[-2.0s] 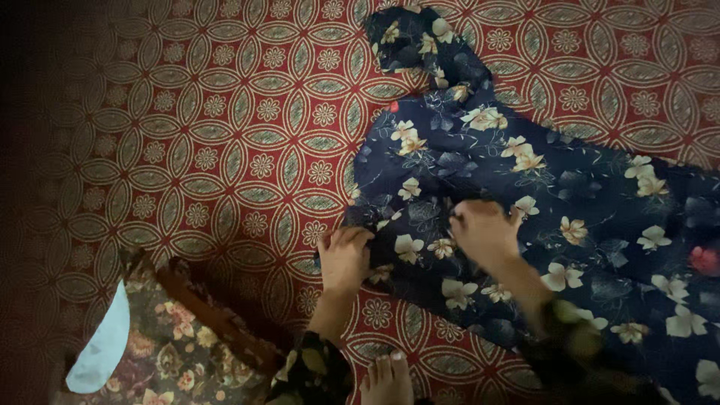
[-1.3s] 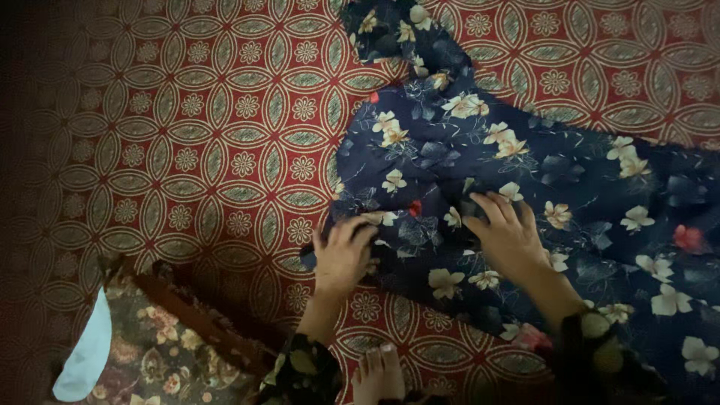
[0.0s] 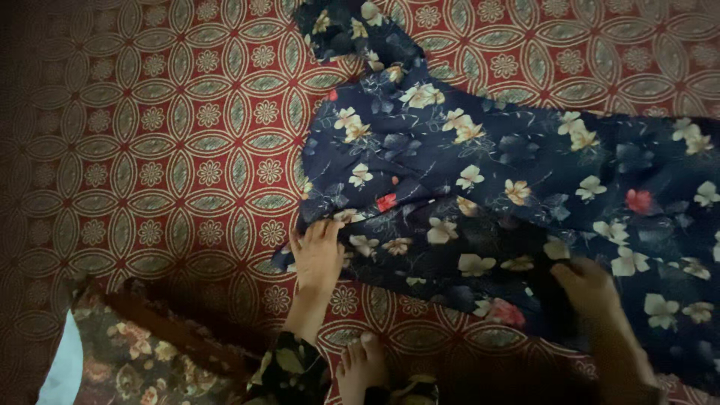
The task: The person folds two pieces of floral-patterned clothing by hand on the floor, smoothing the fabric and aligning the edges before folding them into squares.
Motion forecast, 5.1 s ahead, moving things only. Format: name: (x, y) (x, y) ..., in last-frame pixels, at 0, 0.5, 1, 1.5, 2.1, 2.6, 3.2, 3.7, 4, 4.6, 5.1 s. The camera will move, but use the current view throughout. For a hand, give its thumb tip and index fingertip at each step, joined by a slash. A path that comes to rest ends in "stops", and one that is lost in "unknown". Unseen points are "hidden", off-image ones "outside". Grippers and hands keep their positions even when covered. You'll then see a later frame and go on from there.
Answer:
navy blue floral dress: (523, 208) (534, 200) (543, 197) (548, 195) (545, 194) (547, 195) (552, 190) (543, 203) (546, 203) (560, 207) (568, 216)
left hand: (336, 242)/(338, 224) (321, 256)/(318, 233) (369, 212)/(372, 204) (408, 173)/(399, 170) (456, 244)/(458, 214) (451, 235)/(445, 204) (455, 242)/(452, 209) (480, 249)/(487, 218) (483, 244)/(474, 205) (456, 202)/(451, 174) (491, 116)/(500, 98)
right hand: (555, 267)/(559, 265) (618, 295)/(623, 264) (606, 267)/(610, 272) (628, 268)/(624, 275) (593, 277)/(619, 269) (603, 310)/(604, 297) (544, 267)/(567, 247) (488, 250)/(505, 224) (542, 264)/(576, 239) (627, 236)/(664, 223) (589, 126)/(585, 92)

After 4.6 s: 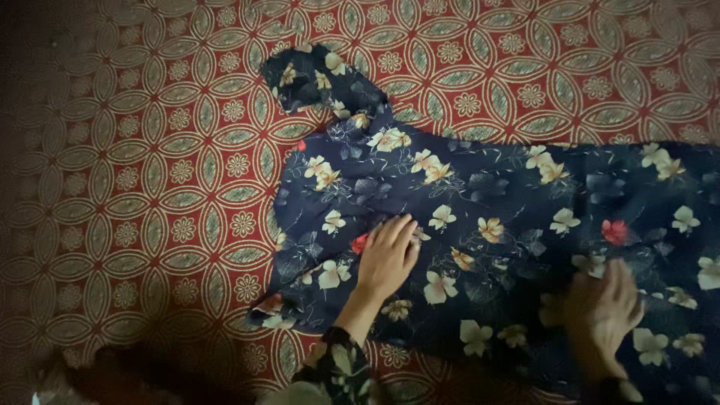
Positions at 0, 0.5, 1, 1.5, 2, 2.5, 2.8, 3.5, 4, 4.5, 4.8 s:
navy blue floral dress: (518, 247) (524, 258) (531, 270) (543, 289) (537, 294) (537, 285) (546, 285) (543, 294) (541, 292) (554, 288) (556, 286)
left hand: (419, 247)/(413, 219) (445, 164)/(451, 148) (463, 167)/(457, 162) (420, 250)/(423, 236) (399, 273)/(403, 260) (479, 294)/(491, 256) (484, 286)/(502, 253) (705, 357)/outside outside outside outside
right hand: (583, 272)/(615, 258) (534, 171)/(526, 141) (627, 206)/(633, 207) (674, 287)/(658, 263) (649, 323)/(646, 294) (543, 296)/(552, 261) (586, 287)/(622, 262) outside outside outside outside

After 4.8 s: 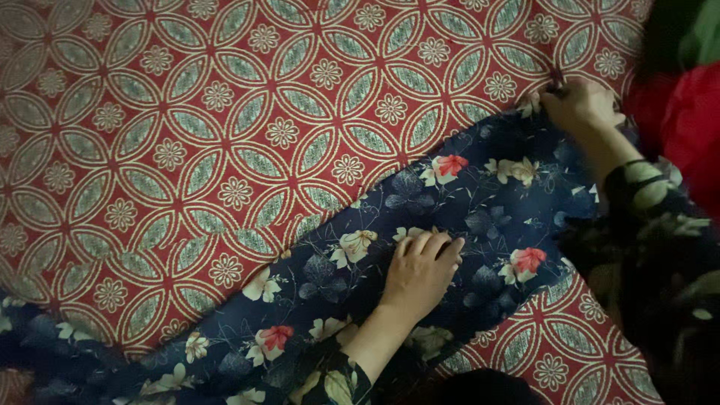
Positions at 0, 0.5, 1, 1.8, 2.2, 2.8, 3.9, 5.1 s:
navy blue floral dress: (347, 298) (348, 301) (348, 297) (366, 280) (363, 287) (358, 296) (356, 306) (342, 307)
left hand: (456, 268)/(461, 241) (452, 277)/(457, 244) (450, 284)/(453, 246) (336, 306)/(326, 290) (366, 296)/(356, 273) (403, 266)/(406, 260) (418, 311)/(417, 277) (249, 387)/(238, 357)
right hand: (544, 97)/(573, 86) (521, 127)/(539, 103) (543, 151)/(560, 119) (372, 296)/(360, 264) (466, 224)/(455, 205) (567, 177)/(558, 170) (402, 249)/(403, 212) (228, 341)/(235, 327)

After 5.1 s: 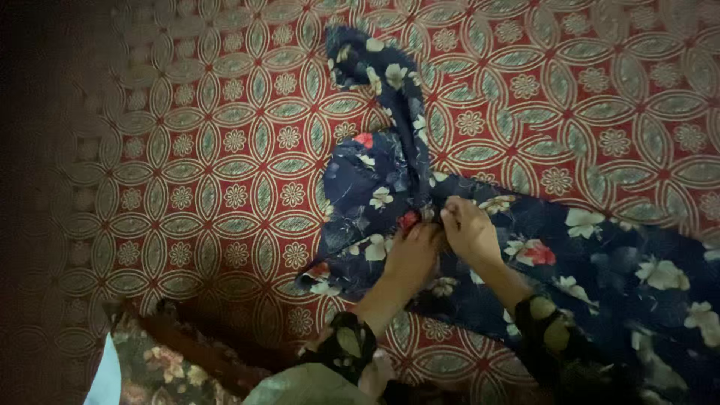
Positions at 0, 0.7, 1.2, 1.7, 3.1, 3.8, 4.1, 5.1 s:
navy blue floral dress: (568, 281) (553, 305) (565, 315) (572, 321) (586, 332) (568, 321) (572, 319) (561, 323)
left hand: (432, 261)/(441, 235) (361, 211)/(374, 210) (389, 251)/(388, 238) (384, 221)/(388, 225) (374, 201)/(387, 188) (371, 196)/(372, 189) (373, 202)/(378, 178) (453, 281)/(451, 248)
right hand: (445, 218)/(452, 212) (395, 308)/(385, 295) (429, 181)/(443, 154) (425, 230)/(432, 216) (472, 365)/(471, 337) (642, 351)/(656, 344) (617, 304)/(662, 314) (632, 315)/(649, 314)

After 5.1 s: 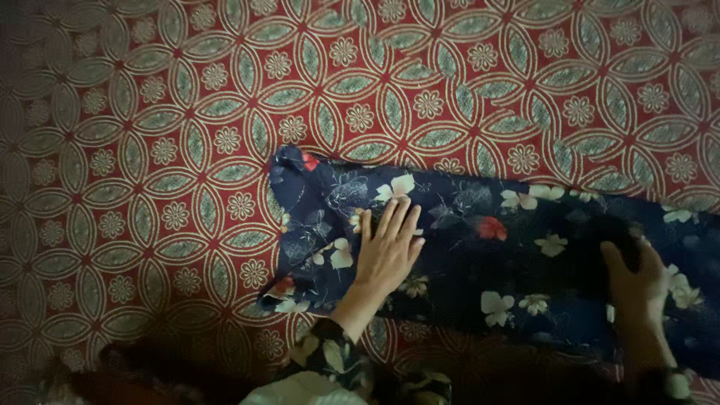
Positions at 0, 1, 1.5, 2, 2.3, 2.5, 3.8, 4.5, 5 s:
navy blue floral dress: (534, 264) (542, 256) (533, 253) (531, 254) (537, 253) (519, 251) (493, 231) (455, 222) (415, 238)
left hand: (423, 240)/(417, 207) (463, 236)/(465, 197) (465, 232)/(467, 195) (462, 237)/(464, 197) (558, 210)/(564, 181) (610, 212)/(615, 191) outside (421, 182)/(412, 176) (321, 192)/(317, 173)
right hand: (603, 244)/(620, 240) (484, 229)/(512, 198) (553, 226)/(584, 202) (550, 228)/(583, 199) (548, 225)/(566, 203) (605, 229)/(614, 220) outside (396, 226)/(414, 200) (305, 228)/(331, 201)

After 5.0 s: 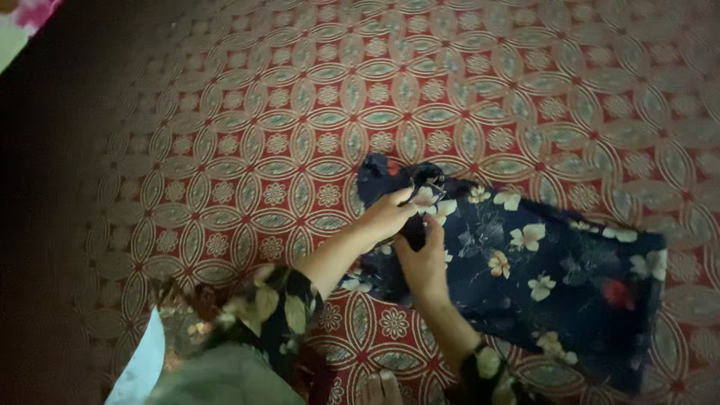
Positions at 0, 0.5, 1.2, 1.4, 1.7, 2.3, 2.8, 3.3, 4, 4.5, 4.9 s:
navy blue floral dress: (506, 270) (500, 262) (483, 264) (484, 264) (472, 260) (417, 258) (494, 276) (448, 272) (458, 269) (446, 272) (458, 265)
left hand: (419, 206)/(412, 188) (380, 212)/(394, 191) (373, 202)/(363, 195) (429, 221)/(438, 209) (494, 348)/(514, 326) (521, 354)/(526, 338) (567, 384)/(586, 350) (474, 348)/(466, 324) (394, 295)/(396, 291) (379, 278)/(377, 267) (448, 281)/(437, 259)
right hand: (398, 236)/(424, 217) (376, 239)/(412, 214) (525, 287)/(527, 282) (606, 305)/(628, 301) (603, 295)/(603, 296) (564, 270)/(559, 269) (654, 245)/(652, 236) (487, 227)/(497, 222) (415, 222)/(449, 203) (498, 271)/(518, 261) (501, 275)/(503, 272)

